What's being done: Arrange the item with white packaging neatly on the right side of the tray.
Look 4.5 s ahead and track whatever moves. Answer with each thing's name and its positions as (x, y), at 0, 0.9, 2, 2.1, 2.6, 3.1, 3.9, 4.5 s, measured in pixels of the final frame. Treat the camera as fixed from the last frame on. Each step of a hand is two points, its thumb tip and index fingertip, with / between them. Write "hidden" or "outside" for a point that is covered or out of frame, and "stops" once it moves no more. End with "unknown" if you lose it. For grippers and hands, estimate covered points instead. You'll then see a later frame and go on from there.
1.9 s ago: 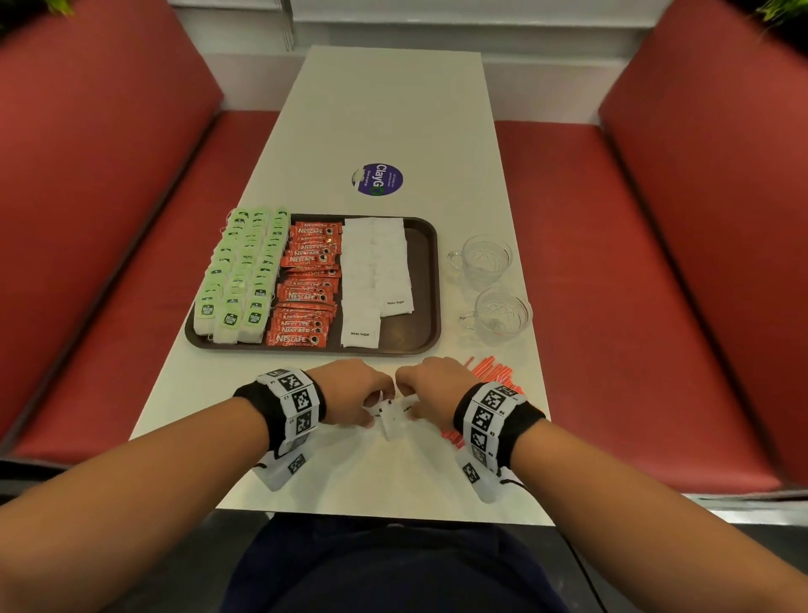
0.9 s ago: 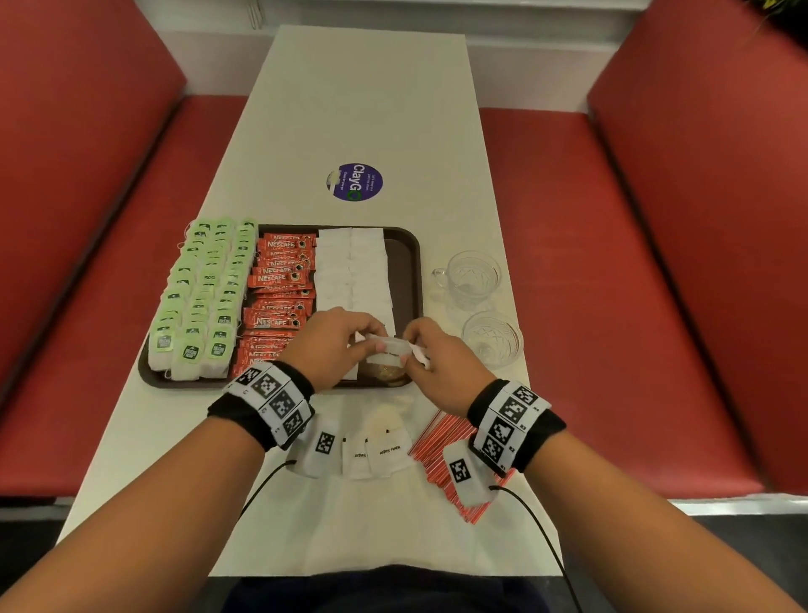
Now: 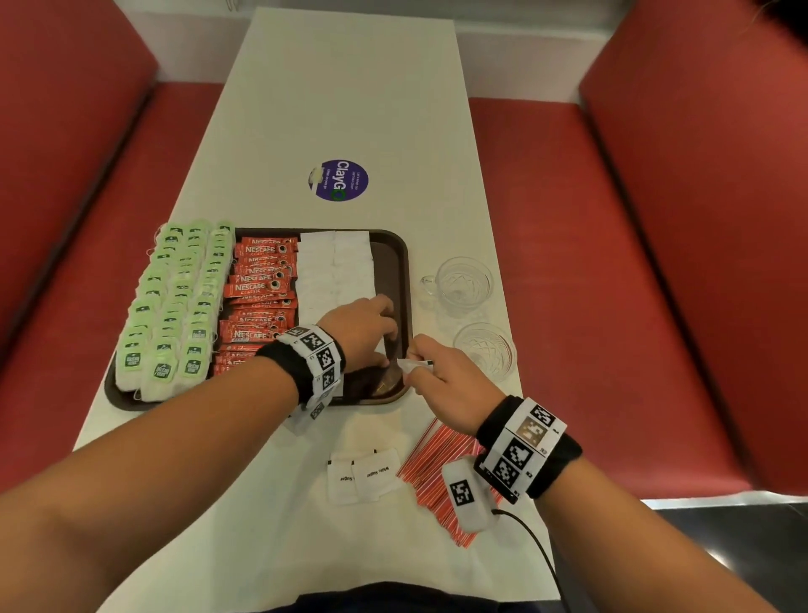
white sugar packets: (409, 368) (388, 343) (363, 361) (359, 365) (359, 365) (359, 365) hidden hidden
white sugar packets: (376, 474) (376, 474) (374, 468) (365, 453) (367, 457) (350, 409) (369, 366) (376, 367)
left hand: (389, 361)/(390, 338) (402, 341)/(392, 337) (365, 402)/(361, 382) (350, 454)/(350, 424) (352, 491)/(352, 455) (351, 418)/(349, 407) (358, 351)/(361, 350) (370, 389)/(386, 361)
right hand: (409, 370)/(414, 373) (396, 342)/(397, 343) (370, 487)/(372, 442) (372, 483)/(374, 444) (376, 457)/(378, 454) (391, 422)/(386, 391) (406, 356)/(393, 351) (415, 359)/(417, 350)

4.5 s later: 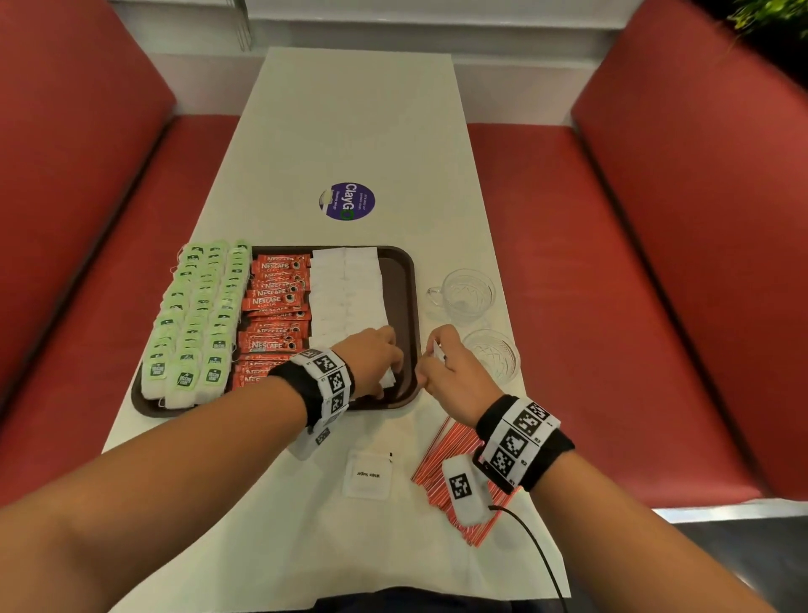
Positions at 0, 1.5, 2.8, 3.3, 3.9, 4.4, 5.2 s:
white sugar packets: (386, 374) (370, 385) hidden (365, 388) hidden hidden hidden
white sugar packets: (369, 475) (368, 478) (361, 371) (372, 351) (399, 345) (367, 384) (367, 384)
left hand: (381, 395)/(395, 368) (367, 385)/(350, 361) (347, 373)/(343, 361) (351, 344)/(353, 339) (372, 384)/(363, 356) (325, 376)/(321, 366) (310, 354)/(308, 350)
right hand: (424, 363)/(426, 354) (371, 470)/(377, 435) (354, 388)/(356, 393) (380, 370)/(397, 391) (408, 348)/(415, 372) (399, 339)/(392, 326) (380, 339)/(380, 306)

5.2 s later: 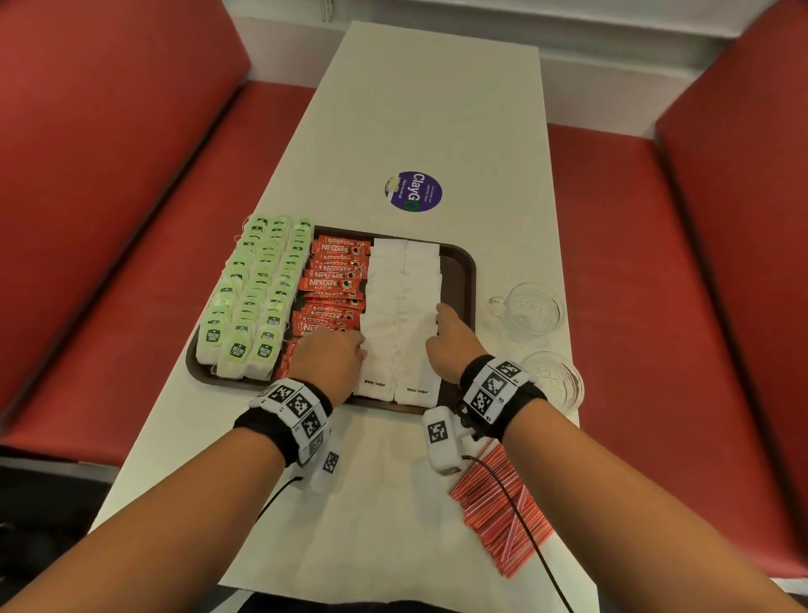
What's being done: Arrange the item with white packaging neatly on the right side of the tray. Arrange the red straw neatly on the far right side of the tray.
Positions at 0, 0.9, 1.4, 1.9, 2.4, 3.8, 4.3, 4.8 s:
bundle of red straws: (486, 487) (486, 487) (486, 487) (486, 487) (486, 487) (518, 509) (479, 481) (492, 459)
bundle of red straws: (514, 530) (514, 530) (514, 530) (514, 530) (514, 530) (484, 504) (459, 485) (456, 478)
left hand: (361, 345)/(359, 341) (363, 319)/(366, 305) (347, 321)/(357, 307) (350, 316)/(357, 288) (355, 320)/(362, 302) (503, 508)/(497, 473) (458, 465)/(447, 453) (472, 449)/(461, 437)
right hand: (435, 343)/(438, 308) (430, 342)/(435, 304) (426, 332)/(432, 292) (446, 361)/(450, 320) (453, 392)/(449, 370) (517, 513)/(520, 469) (469, 471)/(479, 456) (483, 445)/(489, 446)

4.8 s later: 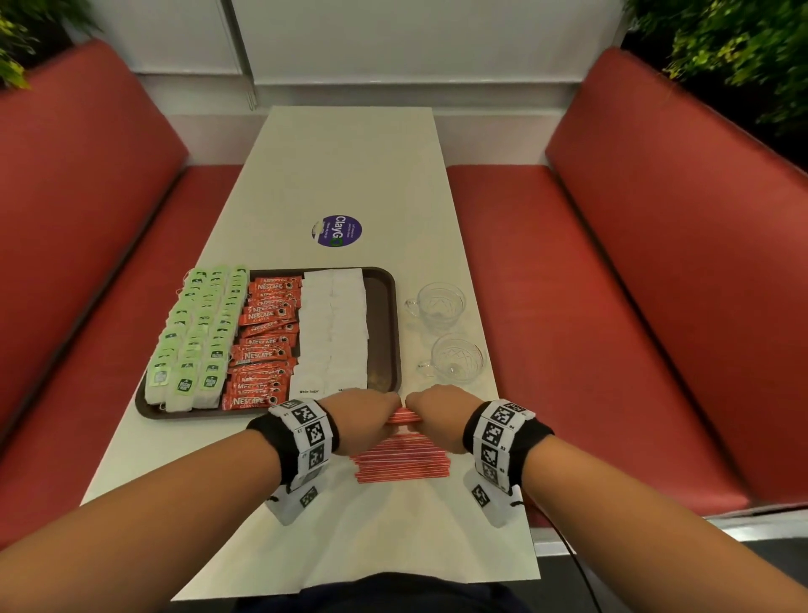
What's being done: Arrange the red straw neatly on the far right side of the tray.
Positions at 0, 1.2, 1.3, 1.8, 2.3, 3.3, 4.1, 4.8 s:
bundle of red straws: (404, 417) (374, 323) (375, 334) (348, 346) (377, 298) (375, 307) stops
left hand: (400, 423)/(391, 418) (360, 282)/(374, 314) (375, 314)/(369, 346) (362, 352)/(347, 360) (389, 299)/(371, 307) (380, 338)/(369, 313) (392, 481)/(388, 433) (383, 452)/(378, 447)
right hand: (410, 419)/(416, 420) (381, 292)/(386, 312) (379, 301)/(388, 321) (372, 299)/(376, 313) (391, 368)/(399, 347) (394, 390)/(399, 350) (421, 485)/(411, 425) (428, 457)/(418, 444)

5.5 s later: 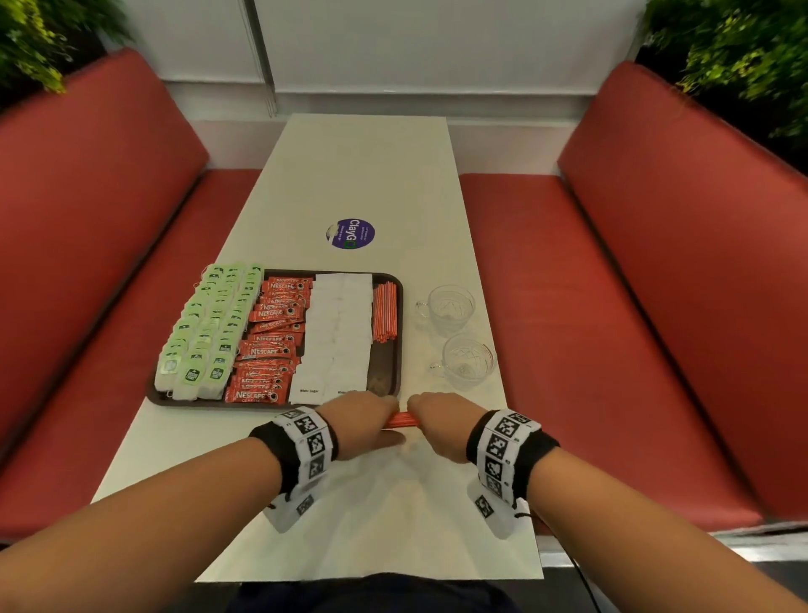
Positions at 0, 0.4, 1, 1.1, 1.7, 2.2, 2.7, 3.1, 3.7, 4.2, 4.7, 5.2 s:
brown serving tray: (282, 339) (282, 339) (282, 339) (282, 339) (282, 339) (282, 339) (282, 339) (282, 339) (289, 335) (297, 298) (294, 292) (294, 292)
bundle of red straws: (403, 420) (389, 364) (380, 349) (370, 369) (365, 364) (384, 378) (390, 363) (382, 316) stops
left hand: (403, 433)/(387, 421) (391, 370)/(376, 365) (387, 322)/(373, 352) (388, 347)/(373, 366) (374, 362)/(361, 372) (392, 363)/(374, 363) (388, 392)/(379, 374) (311, 370)/(298, 334) (193, 401)/(160, 357) (214, 357)/(183, 324) (284, 312)/(247, 266) (450, 323)/(444, 276)
right hand: (425, 423)/(418, 422) (396, 325)/(403, 356) (385, 321)/(392, 339) (381, 327)/(391, 344) (400, 366)/(402, 361) (401, 383)/(403, 373) (392, 382)/(395, 354) (380, 389)/(399, 345) (352, 409)/(401, 343) (357, 360)/(399, 305) (351, 326)/(363, 308) (472, 387)/(461, 327)

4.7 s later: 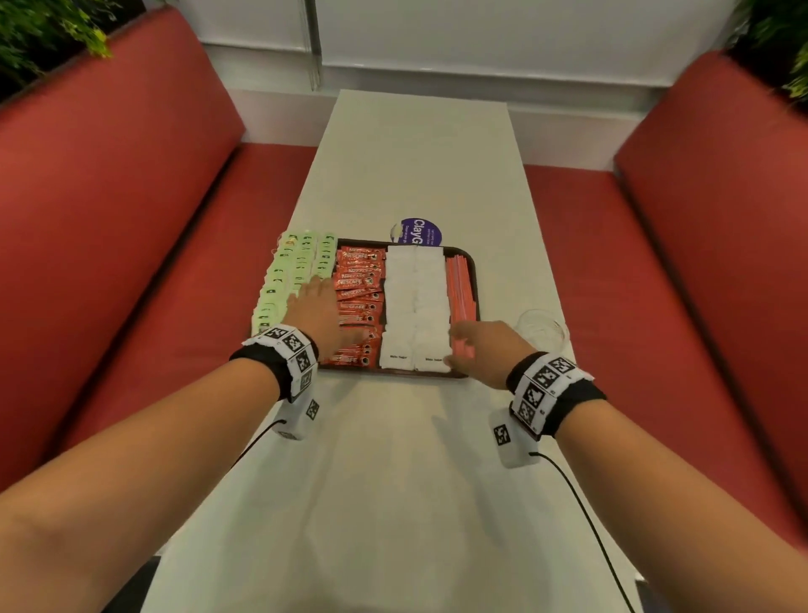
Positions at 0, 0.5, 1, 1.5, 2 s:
clear glass cup: (539, 332) (541, 333) (517, 294) (509, 274) (507, 274)
clear glass cup: (566, 395) (563, 397) (532, 352) (509, 330) (510, 329)
left hand: (368, 332)/(327, 277) (548, 357)/(538, 301) (525, 312)/(517, 261) (513, 292)/(506, 245) (510, 290)/(503, 248)
right hand: (447, 357)/(454, 333) (579, 434)/(559, 361) (533, 377)/(538, 322) (505, 351)/(518, 303) (513, 349)/(516, 298)

